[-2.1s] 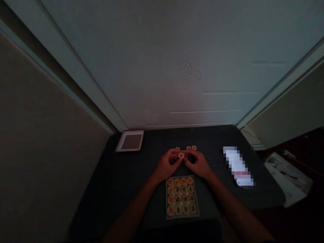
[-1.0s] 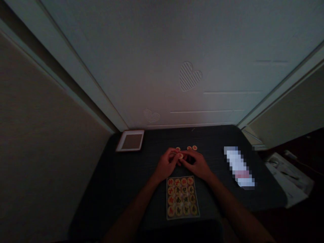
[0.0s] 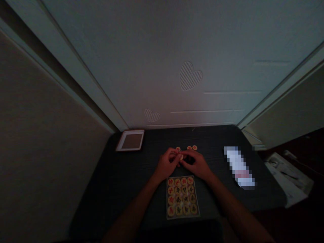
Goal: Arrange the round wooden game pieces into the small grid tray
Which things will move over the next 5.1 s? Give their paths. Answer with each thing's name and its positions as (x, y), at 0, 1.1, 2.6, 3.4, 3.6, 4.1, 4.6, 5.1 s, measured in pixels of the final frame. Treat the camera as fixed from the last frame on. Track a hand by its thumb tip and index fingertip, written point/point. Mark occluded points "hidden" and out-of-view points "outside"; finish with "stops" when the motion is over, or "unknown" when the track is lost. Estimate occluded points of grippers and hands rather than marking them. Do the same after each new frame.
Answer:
round wooden game piece: (181, 157) (186, 174) (177, 190) stops
left hand: (182, 156)/(179, 155) (175, 153)/(176, 154) (169, 151)/(170, 149) (170, 158)/(173, 150) (173, 158)/(175, 151) (173, 156)/(175, 151) (178, 158)/(178, 152) (178, 158)/(178, 151)
right hand: (182, 161)/(179, 154) (187, 181)/(188, 177) (186, 191)/(181, 188) (179, 159)/(174, 155) (182, 160)/(176, 155) (180, 160)/(177, 154) (182, 158)/(178, 155) (182, 158)/(178, 154)

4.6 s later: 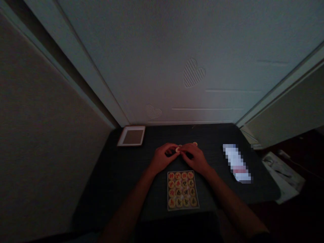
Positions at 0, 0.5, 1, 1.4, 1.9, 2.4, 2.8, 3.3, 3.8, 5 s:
round wooden game piece: (178, 150) (179, 149) (178, 150) (179, 151) (179, 151) (181, 150) (181, 152) (181, 151) (180, 149) (179, 164)
left hand: (179, 154)/(179, 148) (179, 153)/(179, 147) (180, 153)/(178, 149) (179, 151)/(177, 150) (179, 151)/(179, 149) (180, 152)/(179, 149) (180, 153)/(178, 151) (179, 151)/(179, 152) (179, 151)/(179, 149) (172, 148)/(174, 147)
right hand: (183, 154)/(179, 150) (183, 153)/(179, 150) (183, 154)/(179, 149) (181, 156)/(179, 150) (181, 156)/(178, 149) (181, 155)/(182, 148) (180, 157)/(179, 150) (182, 156)/(179, 149) (183, 154)/(178, 146) (189, 162)/(185, 160)

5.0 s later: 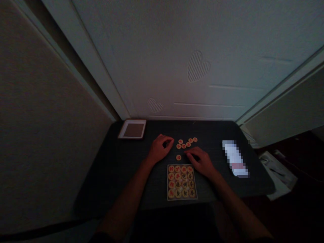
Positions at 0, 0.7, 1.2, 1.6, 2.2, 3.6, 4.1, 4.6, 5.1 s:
round wooden game piece: (179, 157) (179, 154) (183, 166) (181, 182) (179, 185) stops
round wooden game piece: hidden hidden hidden (169, 145) (169, 145) (169, 146) (169, 145) (170, 144) (179, 146)
left hand: (173, 142)/(174, 142) (174, 142)/(174, 142) (173, 142)/(174, 142) (170, 140)/(170, 139) (170, 140)/(171, 139) (169, 149)/(170, 143) (170, 148)/(170, 145) (172, 147)/(172, 142) (179, 150)/(180, 144)
right hand: (188, 156)/(184, 154) (180, 158)/(177, 154) (186, 172)/(181, 166) (184, 190)/(181, 186) (182, 192)/(178, 190) (192, 177)/(188, 170) (189, 180)/(187, 166) (188, 174)/(187, 163) (189, 151)/(187, 146)

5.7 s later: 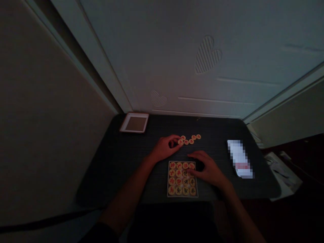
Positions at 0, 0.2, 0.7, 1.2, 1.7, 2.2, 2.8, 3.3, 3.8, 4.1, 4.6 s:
round wooden game piece: (181, 142) (181, 142) (184, 143) (185, 143) (184, 144) (185, 144) (185, 145) (186, 144) (186, 144) (187, 144) (188, 146)
left hand: (181, 146)/(182, 139) (181, 146)/(182, 139) (183, 147)/(185, 140) (185, 147)/(188, 142) (184, 145)/(186, 144) (185, 148)/(188, 142) (186, 149)/(188, 143) (185, 147)/(187, 143) (185, 147)/(186, 141) (184, 147)/(185, 142) (183, 144)/(184, 144)
right hand: (190, 172)/(188, 156) (193, 157)/(190, 150) (187, 148)/(186, 145) (187, 148)/(187, 144) (186, 149)/(186, 146) (188, 148)/(187, 144) (187, 146)/(188, 145) (189, 145)/(188, 144) (187, 148)/(187, 142) (186, 149)/(185, 142) (187, 148)/(184, 144)

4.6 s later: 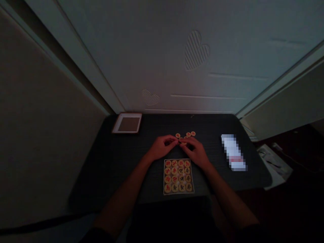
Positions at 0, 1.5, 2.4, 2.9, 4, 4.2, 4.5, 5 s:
round wooden game piece: (182, 144) (176, 188) stops
round wooden game piece: (188, 134) (188, 134) (188, 134) hidden (187, 139) (187, 139) (187, 140) (186, 142)
round wooden game piece: (193, 134) (193, 134) (193, 134) hidden (192, 140) (192, 141) (192, 141) hidden
left hand: (178, 142)/(179, 142) (177, 142)/(178, 142) (173, 138)/(174, 134) (180, 146)/(178, 132) (178, 144)/(179, 140) stops
right hand: (181, 146)/(179, 141) (177, 191)/(177, 191) (193, 157)/(191, 154) (185, 145)/(186, 133) (187, 142)/(186, 137) (187, 144)/(186, 137) (187, 144)/(185, 138) (183, 146)/(182, 142)

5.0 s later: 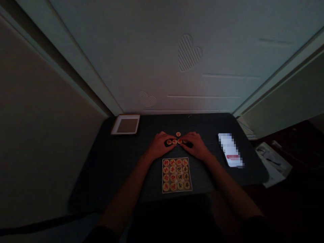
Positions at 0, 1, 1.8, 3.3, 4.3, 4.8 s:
round wooden game piece: (180, 141) (180, 141) (183, 138) (179, 136) (177, 137) (176, 135)

